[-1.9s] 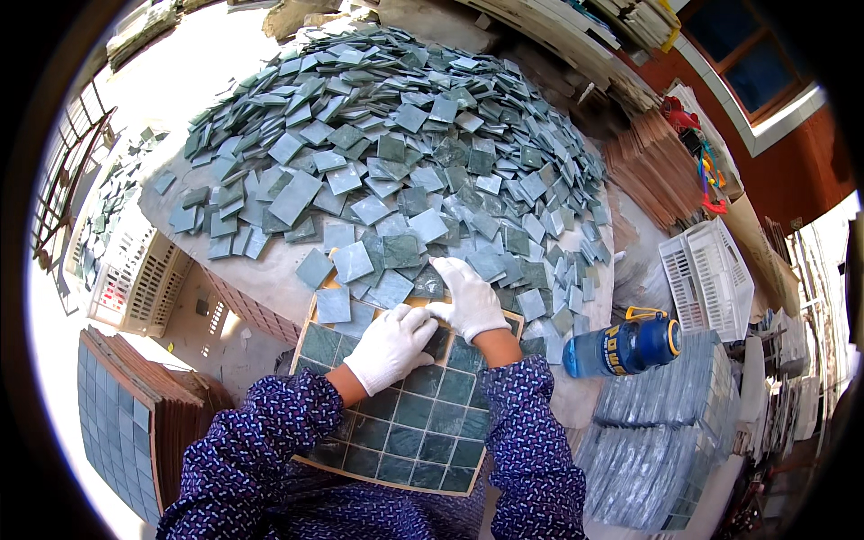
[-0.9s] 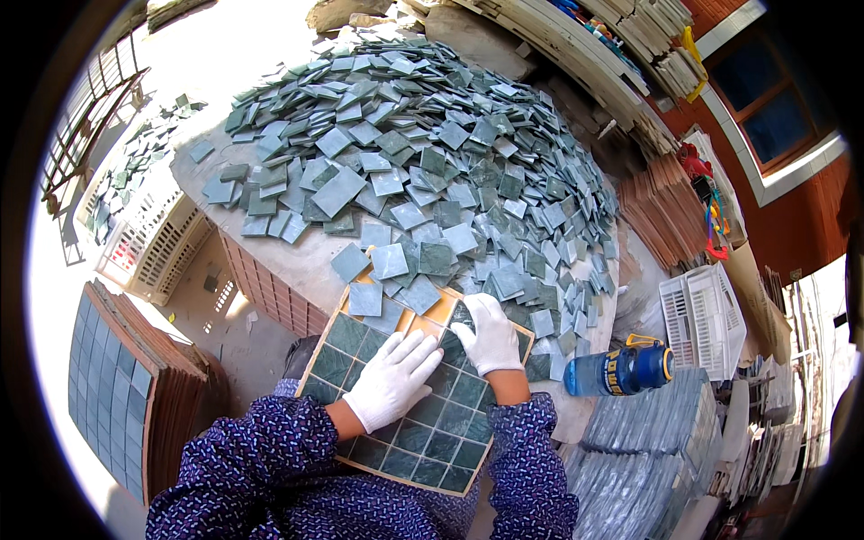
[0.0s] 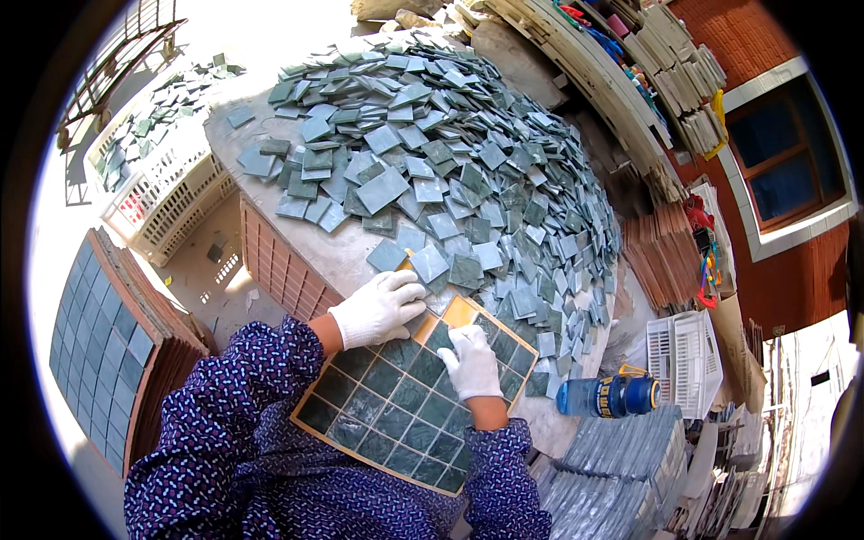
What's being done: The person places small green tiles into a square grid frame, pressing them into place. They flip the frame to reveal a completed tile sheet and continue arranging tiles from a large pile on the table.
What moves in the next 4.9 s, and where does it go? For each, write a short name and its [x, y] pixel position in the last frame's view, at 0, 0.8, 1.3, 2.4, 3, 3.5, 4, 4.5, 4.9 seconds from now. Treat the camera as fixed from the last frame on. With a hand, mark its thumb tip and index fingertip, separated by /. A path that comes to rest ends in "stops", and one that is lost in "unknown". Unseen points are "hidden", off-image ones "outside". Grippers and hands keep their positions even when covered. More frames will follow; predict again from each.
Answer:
small green tile: [386, 255] [386, 255] [386, 255] [386, 255] [386, 255] [386, 255] [389, 255] [406, 274] [413, 277]
small green tile: [429, 263] [426, 277] [439, 295] [436, 294] [433, 305] [438, 294] stops
small green tile: [440, 300] [470, 300] [487, 300] hidden hidden [462, 313] stops
left hand: [403, 337]/[424, 307] [394, 319]/[396, 276] [380, 293]/[382, 299] [384, 313]/[398, 286] [391, 322]/[407, 290] [407, 337]/[414, 312] [384, 271]/[399, 237] [386, 282]/[403, 255] [391, 284]/[408, 274]
right hand: [440, 351]/[449, 333] [423, 301]/[444, 270] [494, 309]/[485, 297] [437, 306]/[453, 288] [429, 326]/[442, 308] [476, 310]/[483, 301] [467, 366]/[481, 352] [463, 364]/[476, 353] [460, 363]/[474, 352]

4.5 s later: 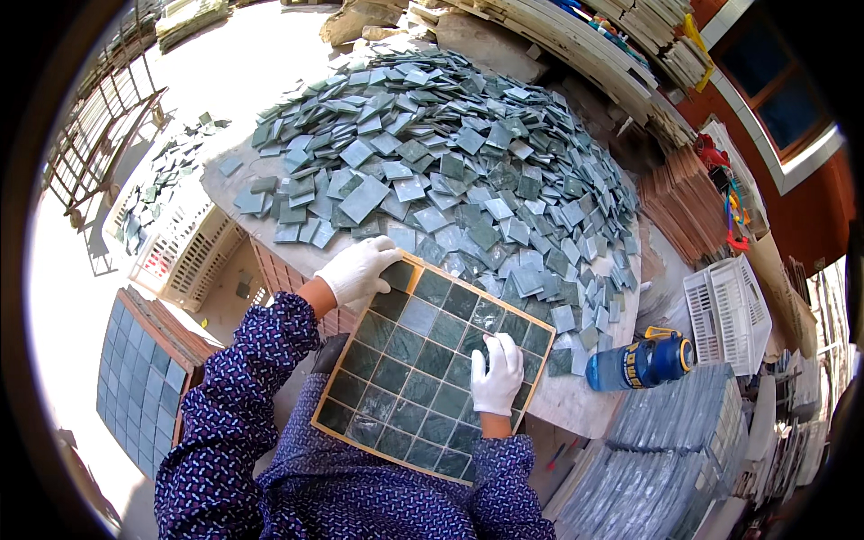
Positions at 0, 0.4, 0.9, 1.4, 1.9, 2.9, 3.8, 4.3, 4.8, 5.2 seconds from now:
left hand: [384, 286]/[395, 257] [389, 287]/[403, 274] [435, 317]/[428, 262] [486, 385]/[505, 352] [370, 382]/[366, 338] [338, 392]/[333, 354] [357, 406]/[349, 369] [354, 403]/[347, 368] [308, 374]/[327, 352] [353, 408]/[338, 364]
right hand: [476, 353]/[486, 340] [472, 353]/[484, 340] [492, 349]/[516, 332] [544, 362]/[545, 347] [370, 340]/[392, 299] [363, 374]/[372, 339] [416, 338]/[424, 321] [391, 343]/[404, 294] [353, 396]/[370, 342] [479, 413]/[516, 385]

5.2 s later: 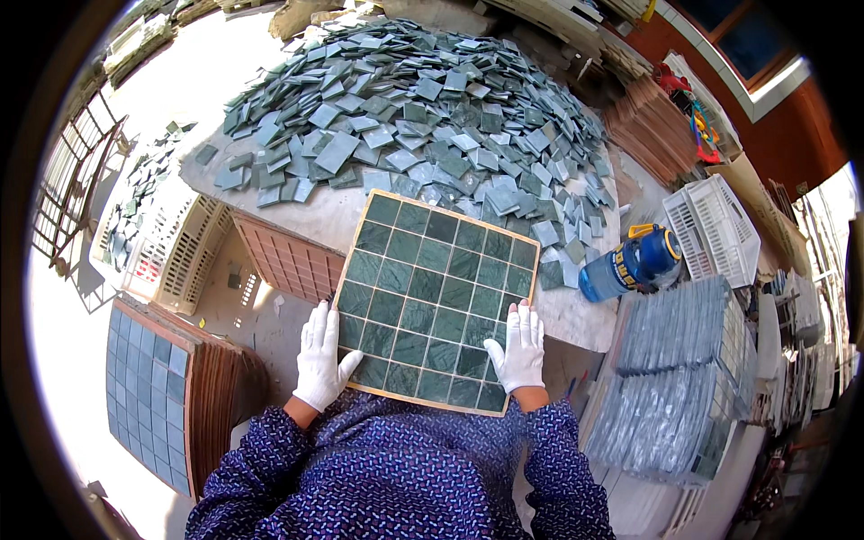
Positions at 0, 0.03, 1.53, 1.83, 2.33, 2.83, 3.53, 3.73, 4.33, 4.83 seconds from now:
small green tile: [463, 393] [463, 393] [474, 390] [476, 409] [466, 414] [466, 392] stops
left hand: [358, 354]/[337, 312] [368, 361]/[346, 315] [275, 323]/[273, 311] [298, 324]/[298, 309] [308, 330]/[306, 314] [308, 333]/[310, 319] [310, 332]/[313, 320] [309, 331]/[311, 319] [312, 324]/[313, 315] [345, 334]/[340, 302]
right hand: [484, 342]/[515, 307] [488, 348]/[520, 314] [447, 397]/[475, 353] [504, 390]/[520, 363] [465, 425]/[469, 412] [461, 400]/[468, 382] [430, 428]/[440, 383] [487, 385]/[520, 353] [493, 371]/[527, 337] [489, 380]/[497, 358]

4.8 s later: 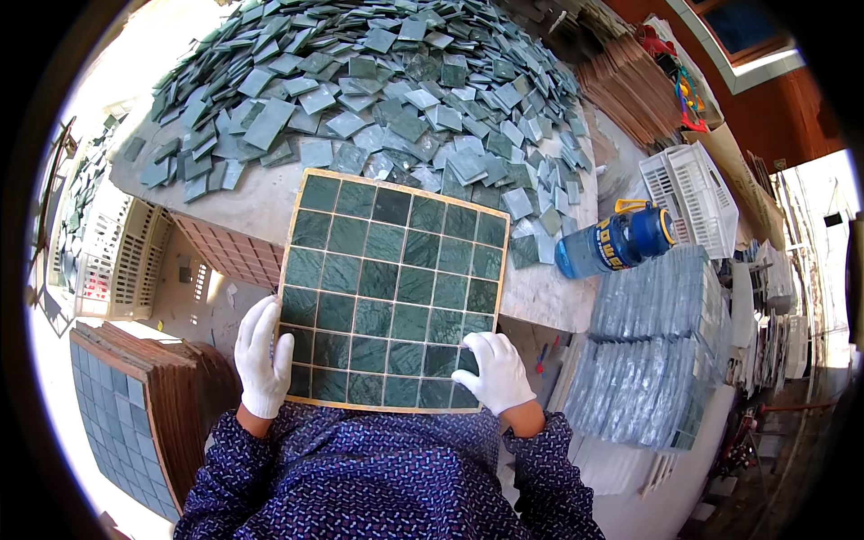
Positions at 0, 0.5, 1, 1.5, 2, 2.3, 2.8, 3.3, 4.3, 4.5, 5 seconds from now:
yellow grid frame: [394, 297] [389, 297] [382, 296] [377, 294] [376, 295] [382, 296] [388, 297] [385, 297] [389, 295] [399, 288] [428, 298]
small green tile: [471, 360] [482, 361] [476, 377] [472, 362] stops
left hand: [293, 340]/[283, 304] [405, 377]/[406, 330] [398, 374]/[399, 329] [392, 368]/[397, 326] [390, 366]/[396, 325] [393, 368]/[398, 327] [398, 370]/[404, 328] [396, 371]/[401, 328] [315, 316]/[288, 276] [244, 270]/[235, 268] [265, 223]/[248, 248]
right hand: [460, 371]/[466, 346] [494, 355]/[501, 351] [489, 376]/[499, 368] [476, 359]/[482, 347] [471, 369]/[479, 353] [471, 367]/[484, 343] [473, 384]/[485, 351] [456, 381]/[490, 332] [499, 356]/[515, 326] [496, 344]/[510, 326] [512, 337]/[521, 326]

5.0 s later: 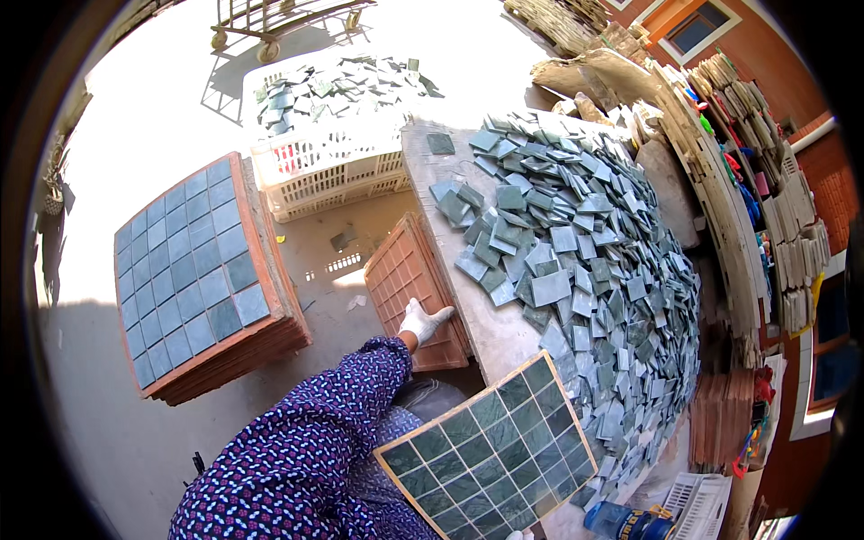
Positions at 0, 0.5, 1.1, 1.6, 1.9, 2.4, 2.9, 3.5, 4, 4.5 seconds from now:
yellow grid frame: [489, 462] [474, 433] [492, 450] [571, 410] [546, 428] [502, 455] [514, 460] [494, 494] [491, 476] [486, 466]
reddish-brown grid tray: [409, 293] [363, 285] [321, 317] [491, 482] [504, 458] [505, 455] [516, 463] [476, 499] [479, 477] [476, 460]
left hand: [452, 309]/[414, 299] [384, 295]/[381, 296] [128, 334]/[189, 275] [433, 404]/[422, 395] [463, 391]/[431, 377] [478, 390]/[475, 387] [498, 403]/[499, 389] [441, 427]/[471, 426] [451, 386]/[474, 372] [466, 394]/[477, 376]
right hand: [519, 532]/[527, 529] [520, 537]/[532, 531] [507, 527]/[519, 507] [494, 539]/[484, 539] [501, 522]/[494, 525] [521, 513]/[519, 514] [531, 510]/[536, 512] [529, 528]/[540, 529] [541, 509]/[552, 504] [553, 471]/[564, 467]

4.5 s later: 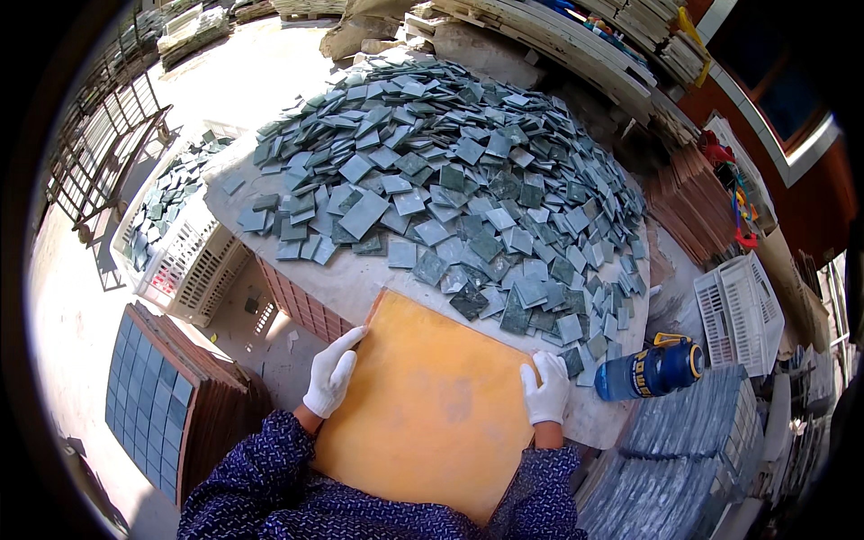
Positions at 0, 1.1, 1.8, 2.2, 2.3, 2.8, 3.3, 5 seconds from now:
yellow grid frame: [425, 402] [441, 427] [534, 226] [507, 247] stops
reddish-brown grid tray: [421, 402] hidden [435, 411] stops
left hand: [355, 351]/[362, 329] [272, 395]/[303, 363] [430, 230]/[432, 214] [434, 243]/[422, 216] [455, 278]/[449, 237] [433, 379]/[438, 329] [367, 465]/[363, 415] [381, 433]/[379, 393]
right hand: [523, 366]/[534, 355] [543, 500]/[533, 465] [572, 313]/[594, 301] [561, 304]/[585, 285] [527, 324]/[561, 290] [499, 393]/[535, 358] [438, 500]/[471, 466] [479, 494]/[516, 470]

